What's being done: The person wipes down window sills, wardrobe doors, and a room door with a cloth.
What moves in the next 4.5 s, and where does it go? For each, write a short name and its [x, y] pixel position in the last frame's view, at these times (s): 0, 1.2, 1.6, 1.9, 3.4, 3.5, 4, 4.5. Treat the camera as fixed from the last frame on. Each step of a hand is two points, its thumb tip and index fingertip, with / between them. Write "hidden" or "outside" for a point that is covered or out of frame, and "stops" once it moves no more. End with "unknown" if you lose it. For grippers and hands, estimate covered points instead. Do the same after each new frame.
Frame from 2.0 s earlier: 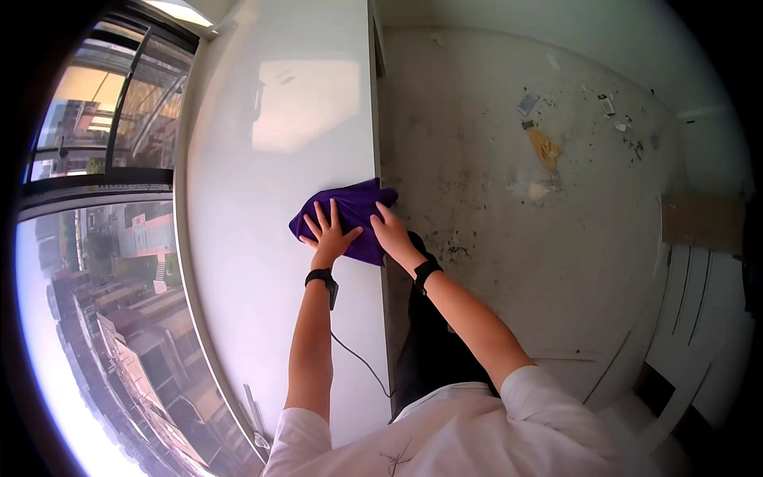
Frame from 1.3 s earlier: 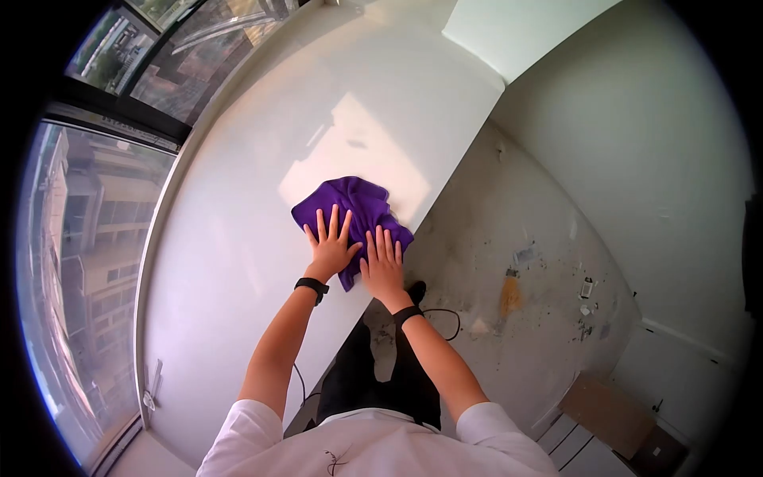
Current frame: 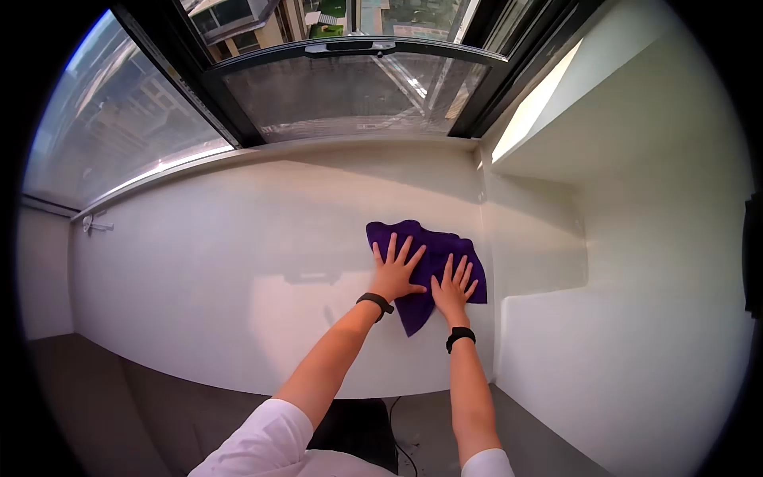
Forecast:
purple cleaning cloth: [426, 260] [328, 360] [286, 367] [245, 349] [222, 331] [210, 328] [155, 297] [190, 310]
left hand: [422, 292]/[422, 248] [323, 389]/[307, 369] [271, 387]/[261, 368] [237, 363]/[225, 345] [215, 340]/[208, 327] [204, 333]/[196, 320] [153, 307]/[149, 298] [182, 322]/[181, 305]
right hand: [430, 280]/[450, 257] [365, 398]/[349, 373] [319, 395]/[302, 369] [273, 383]/[260, 358] [234, 344]/[230, 322] [220, 341]/[216, 318] [166, 316]/[163, 297] [206, 329]/[207, 307]

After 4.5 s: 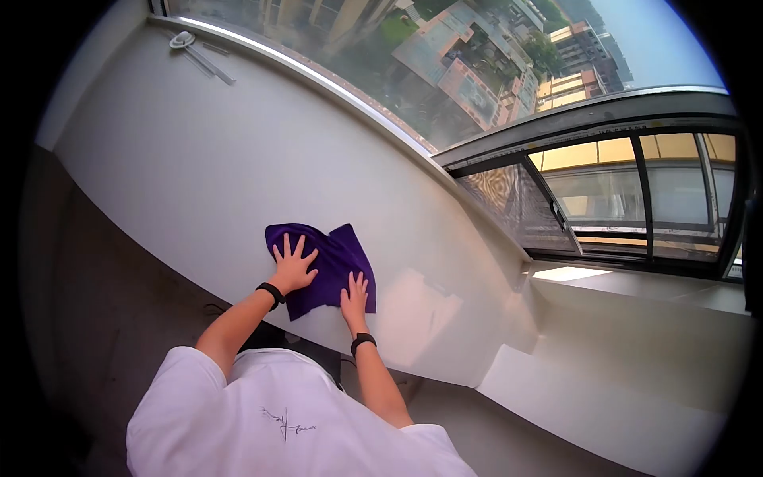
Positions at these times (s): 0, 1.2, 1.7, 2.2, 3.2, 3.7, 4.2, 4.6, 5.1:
purple cleaning cloth: [325, 265] [372, 203] [388, 178] [287, 230] [269, 309] [228, 406] outside outside outside
left hand: [315, 273]/[314, 253] [360, 207]/[366, 185] [375, 184]/[379, 163] unknown
right hand: [338, 290]/[347, 271] [367, 228]/[391, 217] [379, 202]/[397, 188] [303, 251]/[309, 221] [280, 329]/[257, 322] [233, 407]/[213, 402] outside outside outside

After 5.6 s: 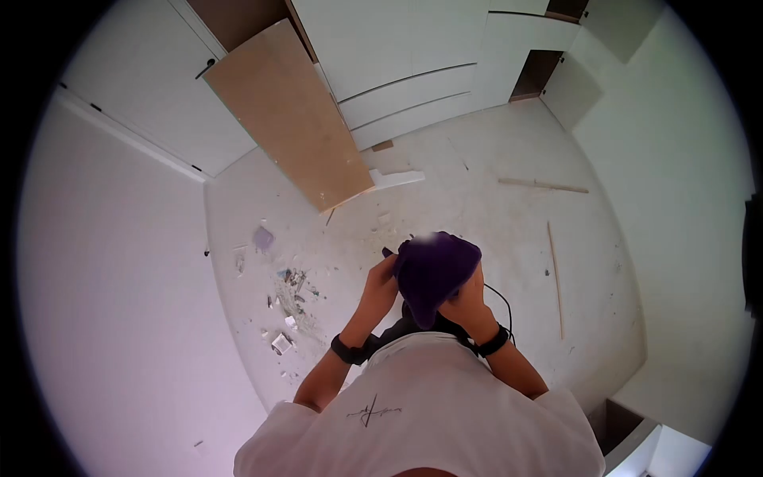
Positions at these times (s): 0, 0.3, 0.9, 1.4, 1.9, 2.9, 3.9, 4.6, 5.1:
purple cleaning cloth: [434, 272] [450, 176] [407, 31] outside outside outside [351, 60] [275, 156] [196, 173]
left hand: [406, 268]/[413, 256] [439, 179]/[444, 168] [399, 41]/[397, 35] outside outside outside [340, 67]/[338, 71] [272, 174]/[278, 176] [193, 185]/[196, 184]
right hand: [423, 284]/[434, 254] [437, 181]/[449, 149] [404, 33]/[408, 15] outside outside outside [353, 48]/[342, 57] [265, 142]/[259, 156] [192, 163]/[189, 173]

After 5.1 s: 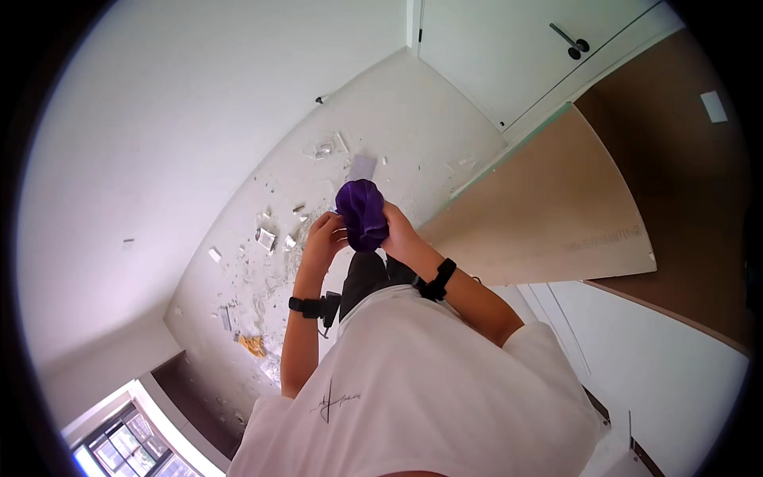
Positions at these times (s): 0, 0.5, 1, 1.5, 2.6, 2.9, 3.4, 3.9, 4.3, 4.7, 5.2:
purple cleaning cloth: [361, 215] [421, 84] [520, 32] [561, 39] [573, 58] [573, 57] [572, 57] [567, 53] [566, 52] [566, 52] [578, 56]
white room door with lever handle: [507, 48] [507, 48] [507, 48] [507, 48] [507, 48] [507, 48] [507, 48] [507, 48] [507, 48] [507, 48] outside
left hand: [340, 216]/[345, 220] [381, 71]/[378, 75] outside/[501, 0] [569, 17]/[564, 18] [566, 50]/[555, 51] [567, 53]/[555, 54] [569, 49]/[556, 51] [573, 45]/[558, 45] [573, 45]/[558, 45] [574, 43]/[558, 44] [578, 52]/[567, 53]
right hand: [375, 200]/[356, 202] [444, 83]/[432, 74] [555, 54]/[545, 48] [579, 55]/[577, 57] [574, 52]/[575, 59] stops

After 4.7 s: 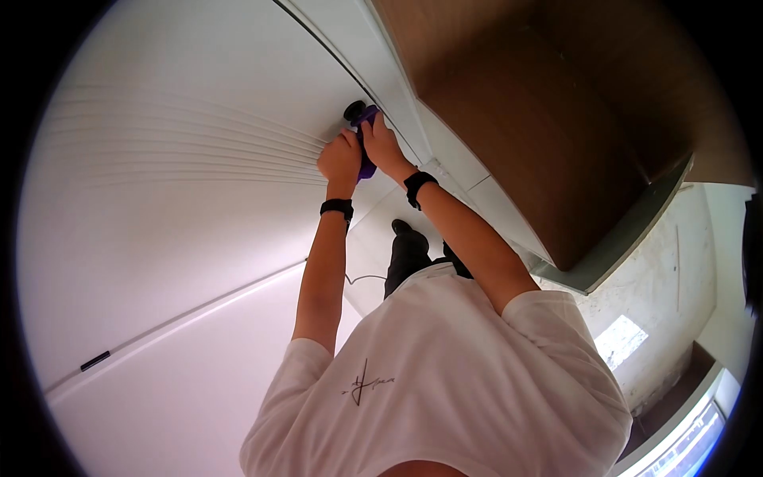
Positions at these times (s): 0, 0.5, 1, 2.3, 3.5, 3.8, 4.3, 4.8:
purple cleaning cloth: [364, 141] [366, 121] [374, 133] [439, 329] [441, 428] [436, 421] [444, 416] [459, 411]
white room door with lever handle: [197, 155] [204, 148] [229, 165] [307, 334] [312, 425] [297, 428] stops
left hand: [345, 128]/[347, 149] [364, 125]/[363, 138] [369, 138]/[365, 152] [421, 326]/[421, 319] [420, 457]/[406, 448] [412, 460]/[400, 460] [418, 443]/[395, 447] [424, 433]/[396, 445]
right hand: [361, 123]/[371, 121] [360, 130]/[371, 124] [367, 144]/[380, 138] [449, 313]/[455, 303] [453, 437]/[438, 429] [442, 426]/[427, 420] [446, 418]/[426, 413] [462, 400]/[454, 395]

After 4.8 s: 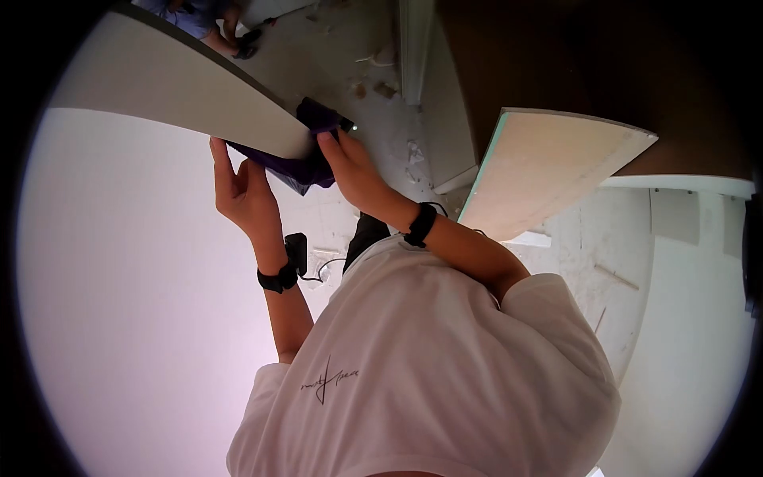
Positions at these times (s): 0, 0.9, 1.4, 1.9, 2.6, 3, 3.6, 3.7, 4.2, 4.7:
purple cleaning cloth: [305, 159] [382, 79] [366, 91] [356, 31] [362, 12] outside hidden hidden hidden hidden
white room door with lever handle: [167, 83] [260, 49] [249, 11] stops
left hand: [250, 159]/[216, 130] [367, 70]/[387, 86] [336, 74]/[350, 73] [336, 29]/[341, 33] [341, 8]/[353, 19] outside unknown
right hand: [318, 135]/[312, 145] [391, 89]/[379, 91] [395, 89]/[382, 96] [378, 13]/[365, 20] [380, 2]/[372, 6] outside unknown

